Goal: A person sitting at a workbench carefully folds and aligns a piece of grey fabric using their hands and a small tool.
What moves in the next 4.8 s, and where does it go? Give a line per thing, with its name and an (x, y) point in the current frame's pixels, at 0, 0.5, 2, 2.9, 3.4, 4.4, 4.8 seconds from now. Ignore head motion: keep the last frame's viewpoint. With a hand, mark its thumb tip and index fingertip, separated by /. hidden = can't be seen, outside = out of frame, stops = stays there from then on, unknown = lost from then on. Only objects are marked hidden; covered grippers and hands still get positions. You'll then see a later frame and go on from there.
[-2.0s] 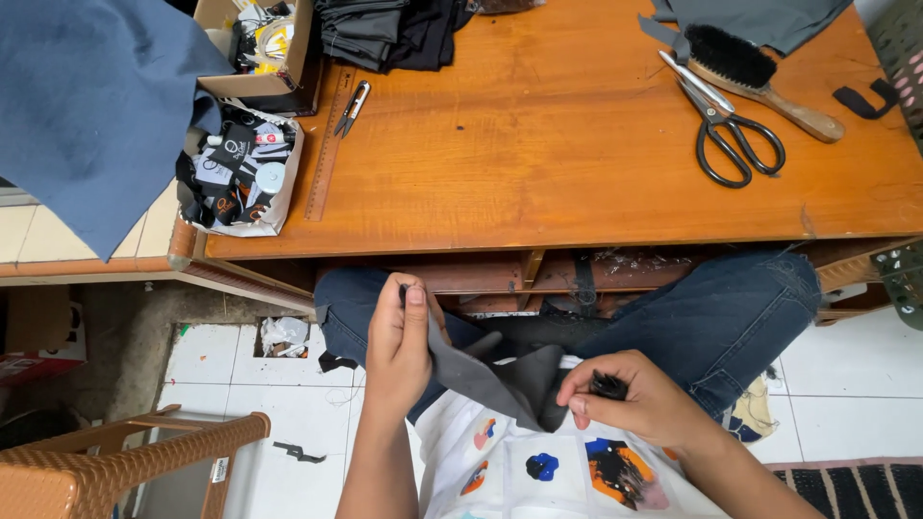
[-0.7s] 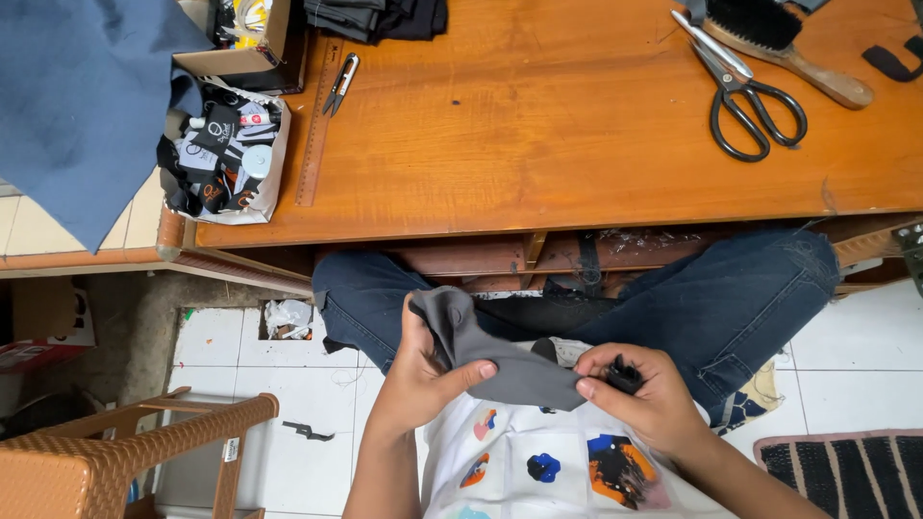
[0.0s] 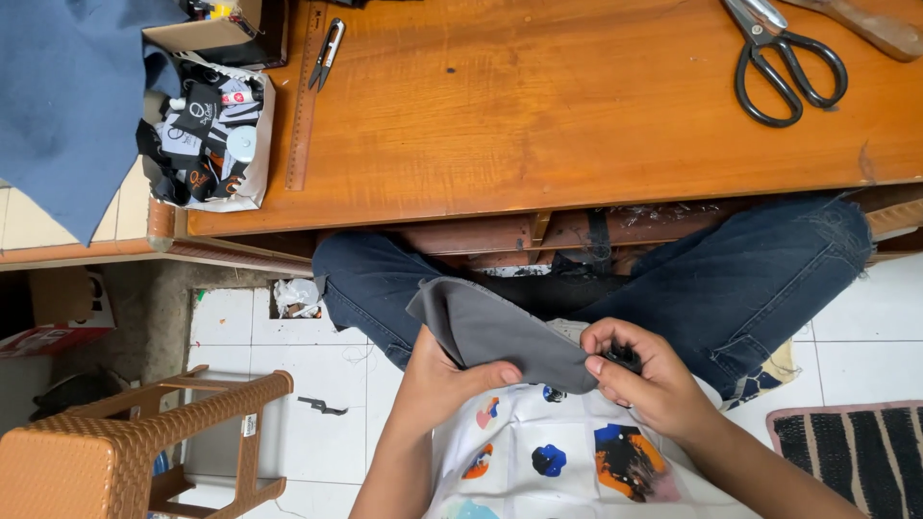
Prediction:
grey fabric piece: (499, 336) (511, 354) (516, 343) (518, 344) (519, 344) stops
black thread snips: (622, 356) (619, 373) (581, 360) stops
left hand: (518, 370)/(497, 318) (497, 344)/(504, 332) (552, 348)/(528, 349) (560, 350)/(540, 347) (561, 351)/(541, 348) (566, 360)/(540, 355) (567, 359)/(541, 355)
right hand: (591, 361)/(585, 359) (576, 385)/(574, 367) (591, 358)/(558, 361) (589, 354)/(572, 369) (588, 355)/(577, 374) stops

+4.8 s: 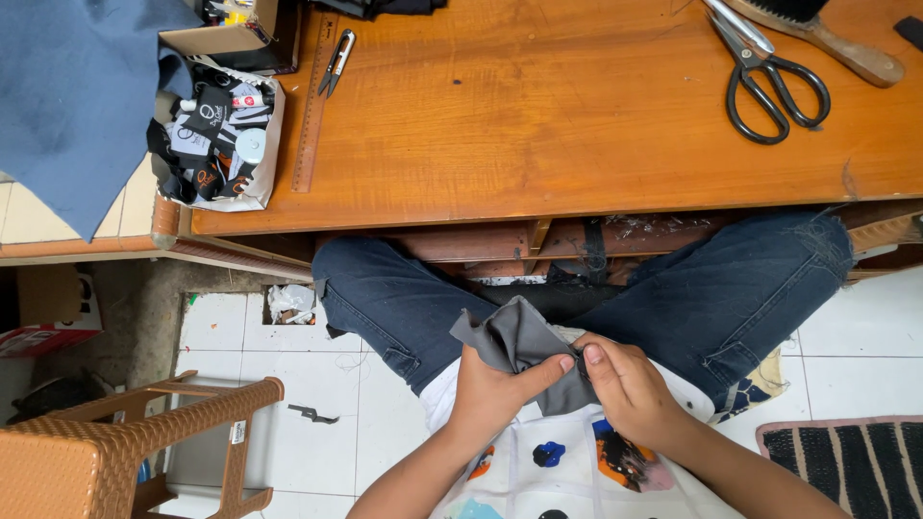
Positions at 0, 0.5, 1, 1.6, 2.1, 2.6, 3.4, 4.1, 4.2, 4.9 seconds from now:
left hand: (568, 355)/(543, 351) (549, 340)/(530, 348) (557, 344)/(535, 352) (561, 347)/(543, 352) (563, 349)/(543, 354) (560, 345)/(544, 345) (565, 350)/(553, 346) (565, 345)/(556, 343) stops

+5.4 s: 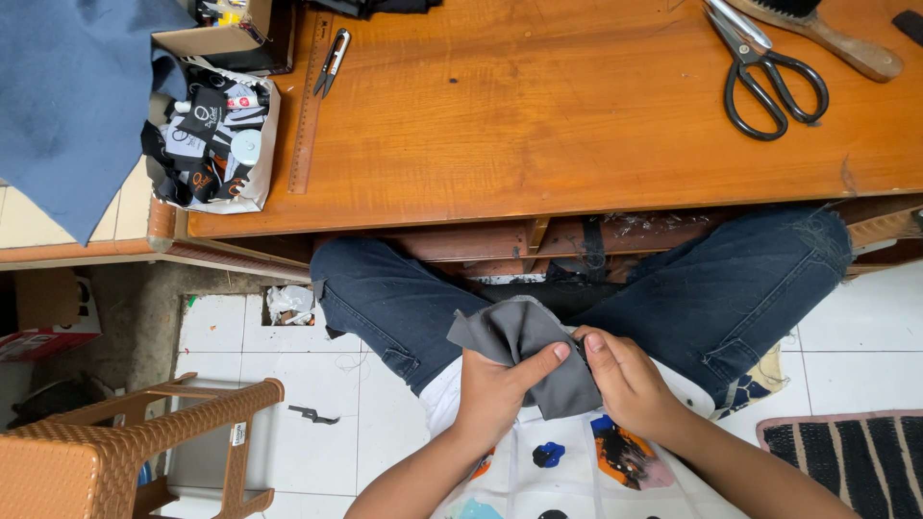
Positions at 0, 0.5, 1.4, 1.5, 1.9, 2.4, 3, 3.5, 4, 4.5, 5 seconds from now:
right hand: (593, 337)/(569, 367) (591, 338)/(571, 368) (594, 334)/(577, 366) (594, 334)/(575, 367) (591, 334)/(571, 365) (591, 332)/(576, 367) (592, 334)/(562, 356) (592, 332)/(562, 357) (592, 326)/(582, 366) (592, 328)/(570, 359) (592, 326)/(592, 366)

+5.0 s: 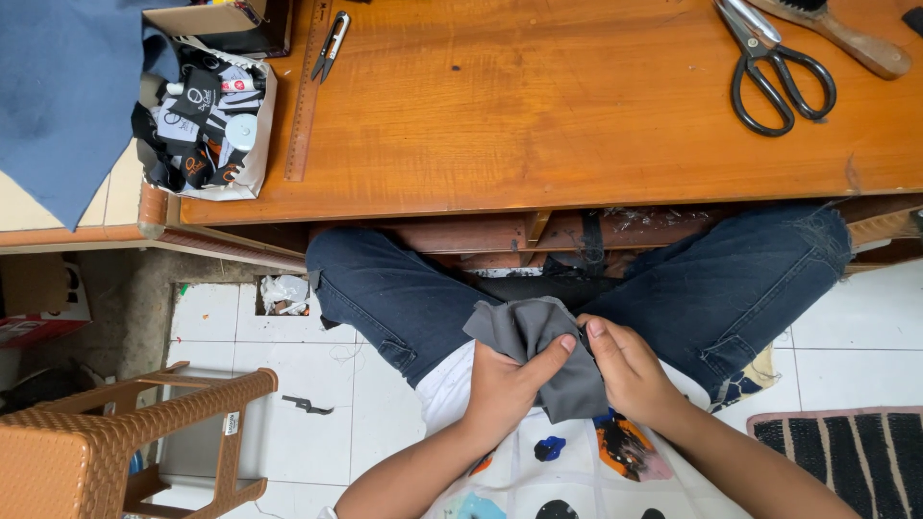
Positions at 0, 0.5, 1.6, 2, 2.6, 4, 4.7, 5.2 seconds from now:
black thread snips: (584, 334) (585, 336) (587, 331) (587, 331) (587, 331) (585, 332) (624, 331) (619, 327)
left hand: (570, 336)/(559, 340) (569, 333)/(560, 337) (576, 338)/(566, 323) (576, 337)/(567, 330) (580, 343)/(572, 325) (550, 323)/(549, 323) (568, 334)/(567, 326) (549, 333)/(549, 335)
right hand: (594, 321)/(593, 362) (595, 322)/(573, 354) (597, 317)/(580, 355) (598, 319)/(572, 350) (599, 319)/(575, 350) (598, 321)/(581, 358) (595, 327)/(591, 334) (591, 328)/(586, 334)

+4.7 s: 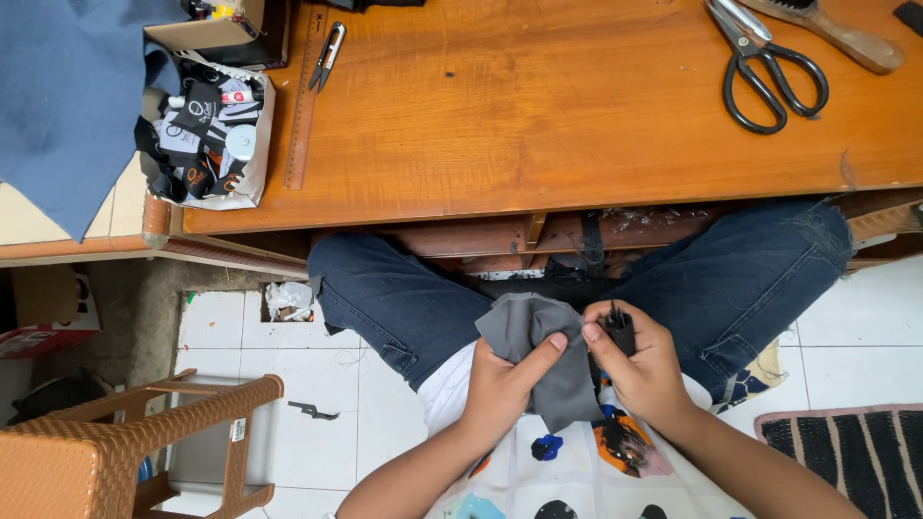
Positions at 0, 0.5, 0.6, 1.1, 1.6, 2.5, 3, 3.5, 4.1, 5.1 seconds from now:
grey fabric piece: (545, 355) (538, 362) (539, 362) (552, 378) (548, 366) (540, 375) (543, 378) (538, 382) (506, 349) (510, 353)
black thread snips: (617, 330) (612, 327) (614, 325) (680, 295) (718, 245) (625, 334) (631, 323) (700, 288) (597, 353) (616, 354)
left hand: (560, 335)/(560, 326) (542, 334)/(542, 336) (542, 336)/(540, 341) (559, 350)/(554, 352) (534, 326)/(511, 367) (503, 320)/(512, 342) (524, 332)/(532, 351) (522, 335)/(472, 374) (427, 294)/(453, 311) (458, 308)/(465, 292)
right hand: (588, 327)/(584, 334) (584, 328)/(580, 335) (587, 324)/(584, 333) (655, 287)/(648, 299) (684, 230)/(677, 239) (577, 358)/(618, 353) (576, 332)/(622, 342) (630, 286)/(670, 310) (555, 370)/(594, 370) (570, 366)/(608, 371)

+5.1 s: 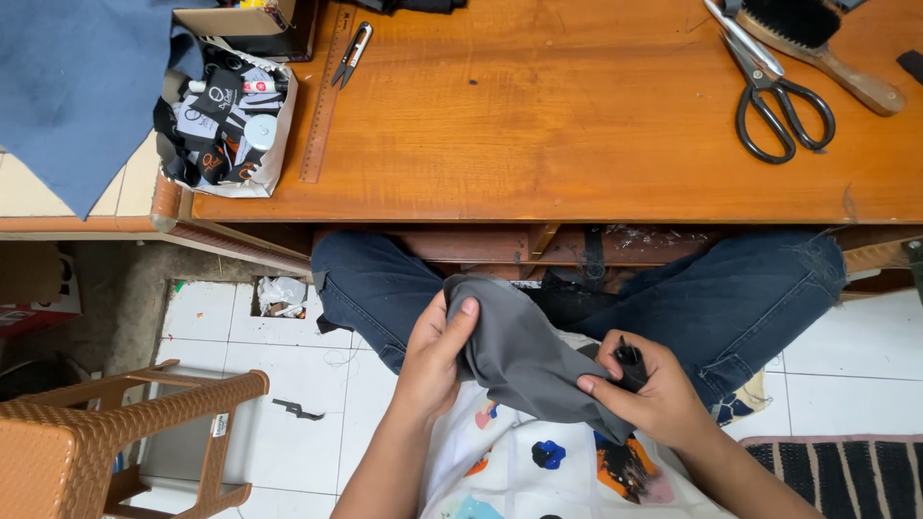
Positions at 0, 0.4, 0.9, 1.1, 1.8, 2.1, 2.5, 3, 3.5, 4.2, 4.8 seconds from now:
grey fabric piece: (526, 358) (544, 371) (549, 359) (553, 360) (554, 372) stops
black thread snips: (630, 365) (635, 346) (651, 338) (663, 340) (677, 320) (589, 340) (591, 360) (590, 363) (587, 362) (588, 357) (592, 366)
left hand: (479, 310)/(484, 295) (518, 353)/(507, 317) (539, 370)/(518, 296) (532, 352)/(497, 364) (536, 346)/(519, 360) (516, 326)/(525, 328) (565, 360)/(543, 332) (555, 348)/(526, 330) (557, 346)/(529, 305) (563, 345)/(550, 339) (565, 344)/(530, 340)
right hand: (583, 375)/(622, 382) (585, 376)/(625, 360) (592, 349)/(635, 356) (600, 342)/(640, 359) (688, 309)/(662, 328) (598, 329)/(565, 352) (594, 345)/(567, 371) (593, 347)/(558, 361) (587, 347)/(555, 361) (590, 340)/(548, 350) (591, 341)/(549, 344)

